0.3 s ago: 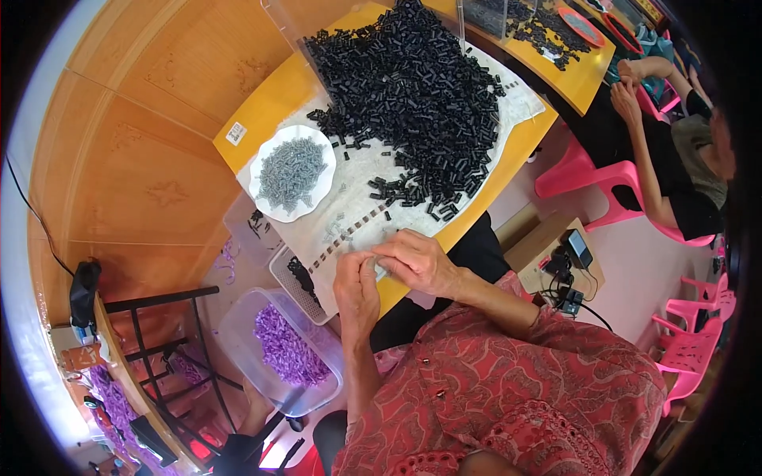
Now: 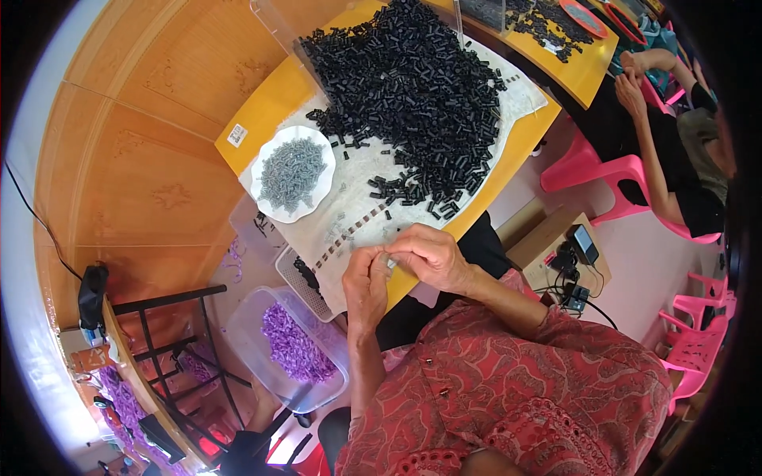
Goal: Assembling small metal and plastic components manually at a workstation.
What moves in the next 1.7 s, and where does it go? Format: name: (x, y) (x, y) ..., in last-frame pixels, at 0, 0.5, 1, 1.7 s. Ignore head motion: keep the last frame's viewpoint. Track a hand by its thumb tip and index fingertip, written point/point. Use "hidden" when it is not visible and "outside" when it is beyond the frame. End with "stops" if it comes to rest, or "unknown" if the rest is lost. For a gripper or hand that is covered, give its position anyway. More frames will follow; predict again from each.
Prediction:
left hand: (383, 257)/(385, 254) (386, 216)/(383, 210) (390, 214)/(384, 204) (393, 240)/(384, 228)
right hand: (399, 257)/(393, 250) (418, 226)/(418, 220) (421, 221)/(422, 213) (399, 230)/(399, 222)

